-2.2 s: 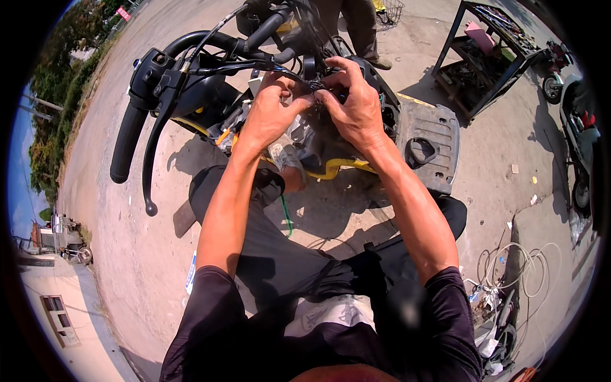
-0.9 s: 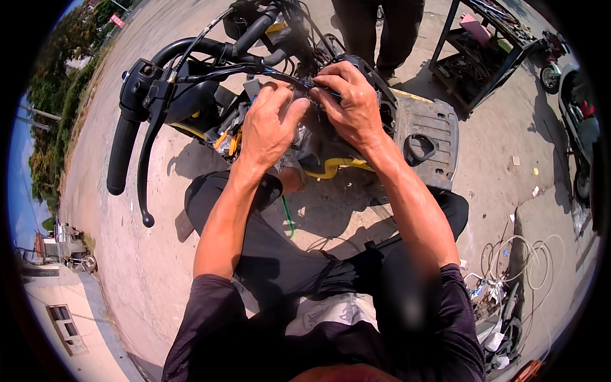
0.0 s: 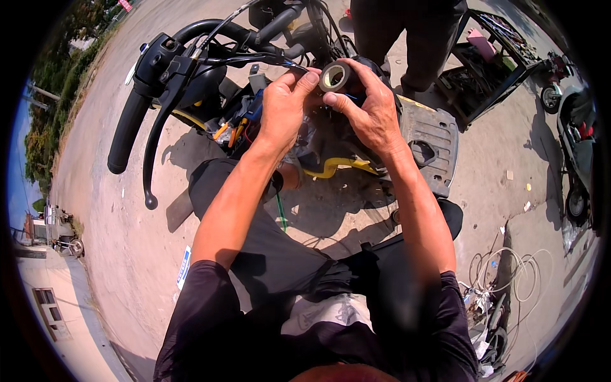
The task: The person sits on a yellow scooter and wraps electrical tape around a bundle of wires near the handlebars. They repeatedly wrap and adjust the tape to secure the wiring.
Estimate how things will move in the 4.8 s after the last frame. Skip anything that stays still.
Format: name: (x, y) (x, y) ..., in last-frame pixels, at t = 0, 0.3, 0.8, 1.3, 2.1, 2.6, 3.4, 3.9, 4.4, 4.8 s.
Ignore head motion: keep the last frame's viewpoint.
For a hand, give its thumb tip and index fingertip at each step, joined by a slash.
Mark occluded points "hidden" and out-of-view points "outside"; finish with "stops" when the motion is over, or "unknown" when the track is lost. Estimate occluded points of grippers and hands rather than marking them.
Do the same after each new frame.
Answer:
roll of black electrical tape: (335, 76) (340, 64) (328, 66) (317, 69) (314, 89) (330, 92) (356, 72) (336, 61) (318, 68) (312, 68)
left hand: (313, 74)/(321, 75) (314, 77)/(319, 76) (317, 86)/(311, 68) (308, 94)/(311, 80) (332, 106)/(318, 100) (320, 85)/(313, 88) (321, 80)/(325, 78) (329, 88)/(325, 82) (319, 95)/(310, 75) (318, 89)/(318, 72)
right hand: (328, 96)/(342, 65) (329, 78)/(343, 53) (327, 83)/(343, 59) (327, 84)/(333, 60) (331, 90)/(331, 78) (326, 111)/(335, 70) (353, 86)/(364, 57) (335, 76)/(345, 53) (329, 78)/(335, 62) (333, 81)/(336, 67)

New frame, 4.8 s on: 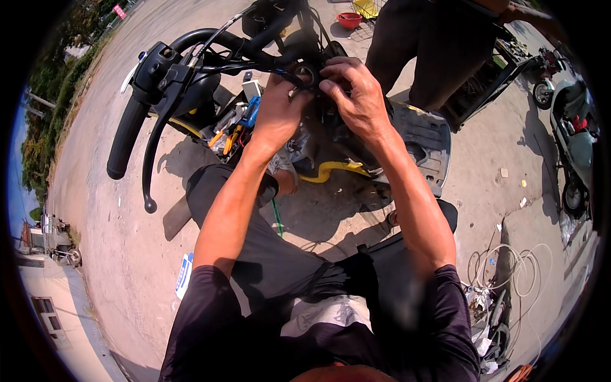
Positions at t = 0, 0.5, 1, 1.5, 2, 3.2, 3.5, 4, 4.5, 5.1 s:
roll of black electrical tape: (304, 74) (307, 95) (332, 95) (338, 97) (333, 76) (314, 76) (305, 74) (305, 91) (328, 93) (325, 110)
black taped wire bundle: (288, 76) (293, 77) (301, 77) (294, 77) (290, 83) (291, 83) (290, 78) (300, 74) (300, 75) (293, 85)
left hand: (310, 95)/(310, 78) (321, 108)/(308, 101) (323, 108)/(324, 92) (320, 88)/(317, 87) (315, 95)/(310, 89) (298, 98)/(304, 78) (307, 93)/(302, 79) (316, 95)/(308, 85) (322, 108)/(321, 100) (315, 89)/(313, 92)
right hand: (325, 86)/(327, 72) (328, 90)/(331, 82) (334, 100)/(341, 83) (347, 98)/(350, 80) (338, 75)/(341, 61) (321, 80)/(321, 72) (326, 99)/(328, 81) (330, 82)/(335, 75) (329, 101)/(341, 82) (326, 122)/(339, 100)

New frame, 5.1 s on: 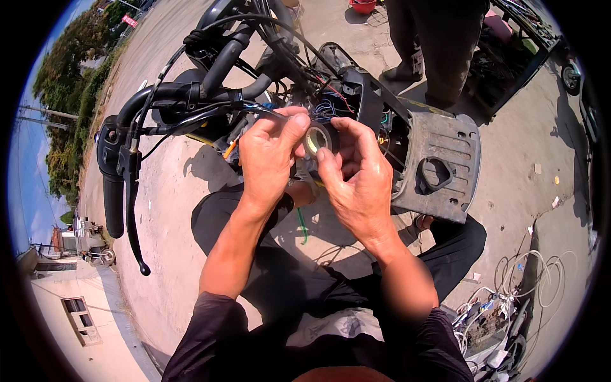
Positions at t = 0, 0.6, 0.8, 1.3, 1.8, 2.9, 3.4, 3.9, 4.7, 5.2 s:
roll of black electrical tape: (318, 139) (340, 128) (327, 103) (292, 95) (300, 89) (312, 126) (317, 134) (329, 123) (337, 118) (340, 96)
black taped wire bundle: (275, 114) (273, 117) (270, 115) (276, 108) (275, 99) (281, 106) (283, 109) (280, 99) (279, 91) (280, 105)
left hand: (304, 115)/(306, 114) (302, 123)/(300, 115) (302, 121)/(296, 112) (304, 129)/(295, 106) (299, 118)/(301, 99) (293, 134)/(304, 119) (313, 113)/(308, 108) (314, 98)/(313, 101) (307, 93)/(303, 87) (313, 113)/(310, 104)
right hand: (320, 154)/(335, 124) (345, 139)/(354, 111) (339, 109)/(339, 84) (310, 94)/(303, 76) (320, 116)/(316, 99) (316, 140)/(332, 116) (322, 129)/(341, 115) (337, 119)/(351, 93) (350, 118)/(356, 107) (347, 84)/(352, 72)

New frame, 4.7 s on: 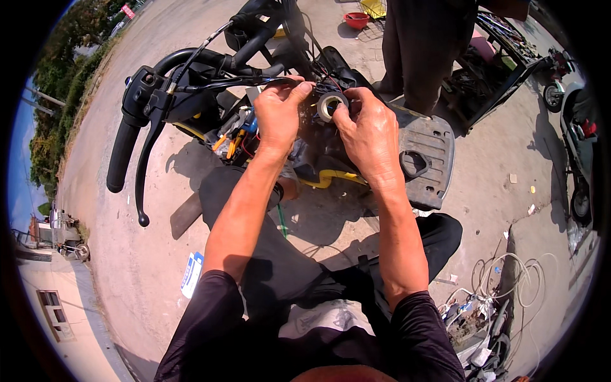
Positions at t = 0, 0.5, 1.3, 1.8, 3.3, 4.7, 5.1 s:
roll of black electrical tape: (332, 106) (337, 87) (314, 84) (305, 84) (336, 114) (337, 72) (330, 68)
black taped wire bundle: (284, 80) (287, 89) (286, 86) (287, 86) (288, 94) (289, 82) (282, 75)
left hand: (307, 86)/(304, 80) (313, 100)/(310, 93) (306, 105)/(307, 86) (302, 96)/(293, 81) (314, 101)/(309, 100) (317, 87)/(308, 85) (309, 76)/(303, 76)
right hand: (344, 105)/(349, 99) (344, 77)/(349, 69) (323, 79)/(323, 65) (323, 102)/(326, 90) (344, 113)/(355, 97) (339, 69)/(347, 58) (335, 64)/(341, 55)

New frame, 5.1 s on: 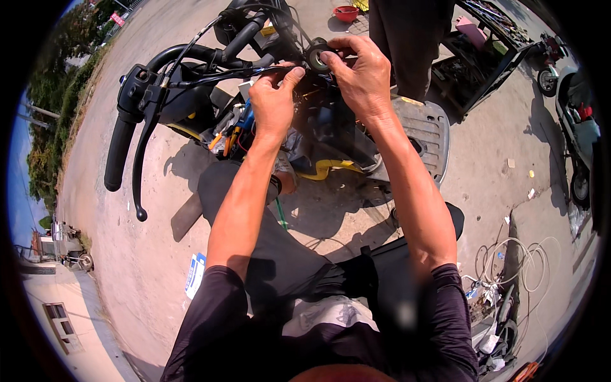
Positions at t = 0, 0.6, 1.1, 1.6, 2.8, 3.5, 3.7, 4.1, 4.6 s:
roll of black electrical tape: (321, 58) (331, 65) (326, 69) (310, 74) (295, 116) (305, 72) (312, 67) (315, 60) (344, 61)
black taped wire bundle: (274, 69) (282, 75) (283, 83) (274, 83) (265, 96) (272, 72) (275, 68) (274, 68) (286, 71)
left hand: (300, 68)/(295, 69) (307, 84)/(298, 74) (318, 97)/(308, 87) (311, 95)/(293, 73) (291, 107)/(288, 98) (298, 72)/(295, 60) (303, 68)/(301, 56) (306, 64)/(307, 56) (315, 75)/(308, 71)
right hand: (325, 55)/(331, 45) (336, 58)/(345, 45) (332, 62)/(337, 45) (307, 78)/(312, 60) (313, 105)/(298, 93) (312, 92)/(306, 79) (312, 90)/(308, 76) (317, 80)/(318, 56) (345, 67)/(344, 63)

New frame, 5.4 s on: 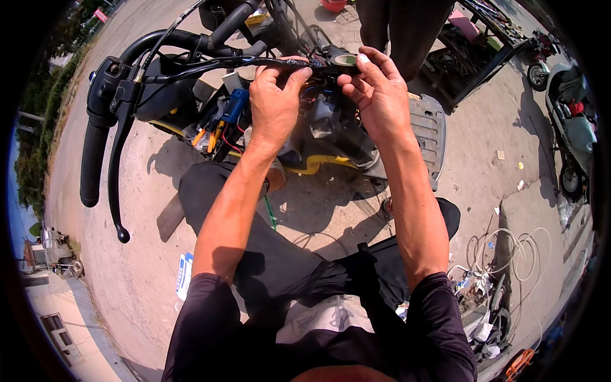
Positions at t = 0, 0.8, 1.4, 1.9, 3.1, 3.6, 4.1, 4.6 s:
roll of black electrical tape: (346, 63) (361, 75) (372, 73) (371, 64) (310, 46) (309, 47) (307, 51) (300, 52)
black taped wire bundle: (282, 62) (285, 64) (284, 63) (285, 64) (275, 74) (273, 65) stops
left hand: (307, 71)/(303, 66) (308, 71)/(305, 65) (308, 72)/(306, 64) (319, 79)/(306, 71) (287, 88)/(304, 60) (296, 74)/(306, 50) (298, 68)/(301, 51) (286, 73)/(291, 56)
right hand: (361, 57)/(360, 52) (368, 81)/(365, 69) (373, 80)/(376, 64) (377, 75)/(372, 60) (317, 54)/(327, 44) (318, 54)/(326, 44) (313, 78)/(325, 48) (308, 84)/(314, 61)

